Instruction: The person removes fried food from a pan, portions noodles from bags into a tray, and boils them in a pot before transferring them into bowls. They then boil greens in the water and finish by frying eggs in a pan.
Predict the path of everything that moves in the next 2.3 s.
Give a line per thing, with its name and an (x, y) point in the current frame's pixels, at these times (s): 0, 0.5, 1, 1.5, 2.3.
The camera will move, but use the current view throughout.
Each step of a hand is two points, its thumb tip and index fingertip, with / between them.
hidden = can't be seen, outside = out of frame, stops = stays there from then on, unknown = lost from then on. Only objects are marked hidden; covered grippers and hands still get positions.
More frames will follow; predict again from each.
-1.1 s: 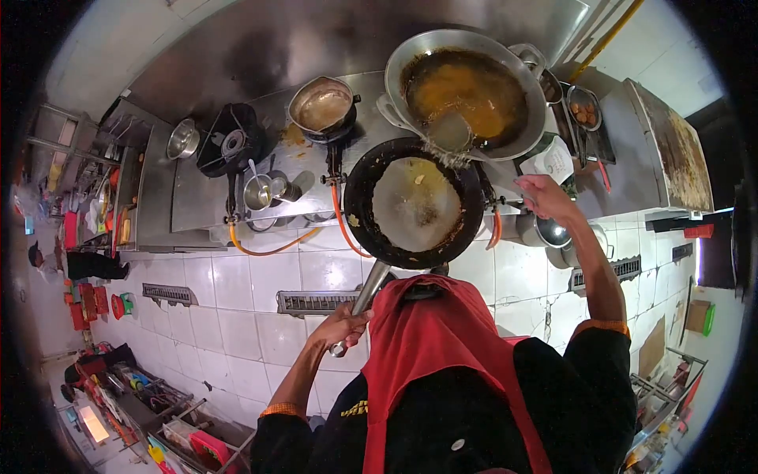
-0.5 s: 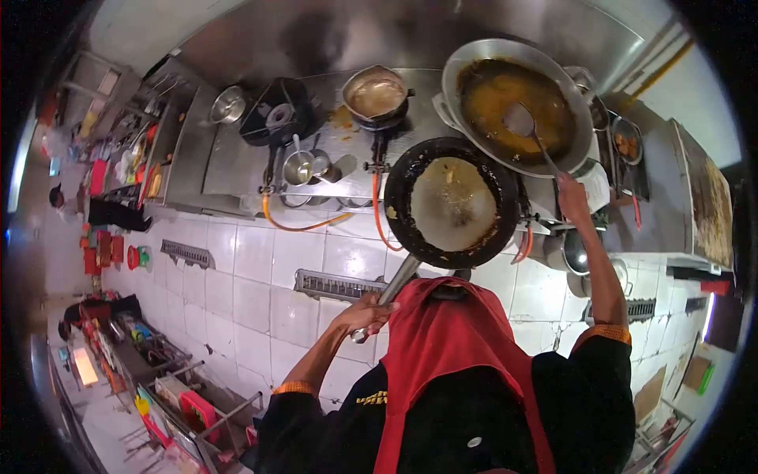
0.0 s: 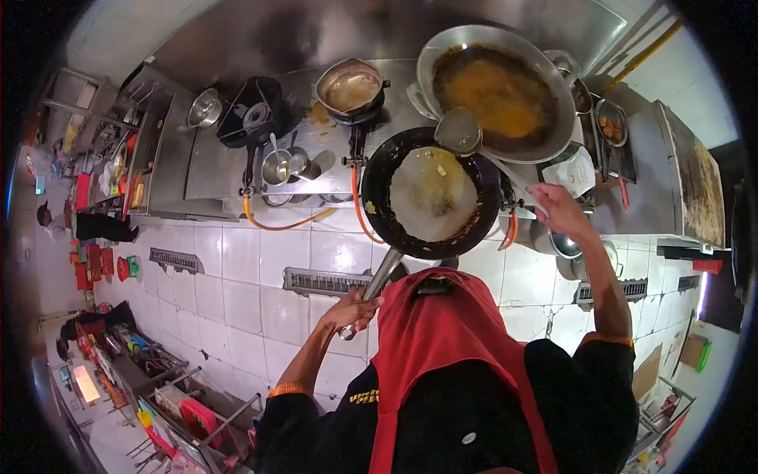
black wok with steel handle: (431, 194) (344, 202) (234, 141) (230, 110) (230, 108)
long metal ladle spatula: (493, 159) (382, 198) (251, 142) (233, 114) (239, 118)
left hand: (383, 296)/(373, 302) (316, 303)/(312, 306) (230, 225)/(227, 232) (223, 177)/(222, 184) (232, 172)/(236, 173)
right hand: (535, 187)/(526, 190) (415, 249)/(418, 235) (265, 176)/(273, 165) (239, 139)/(245, 129) (242, 142)/(248, 133)

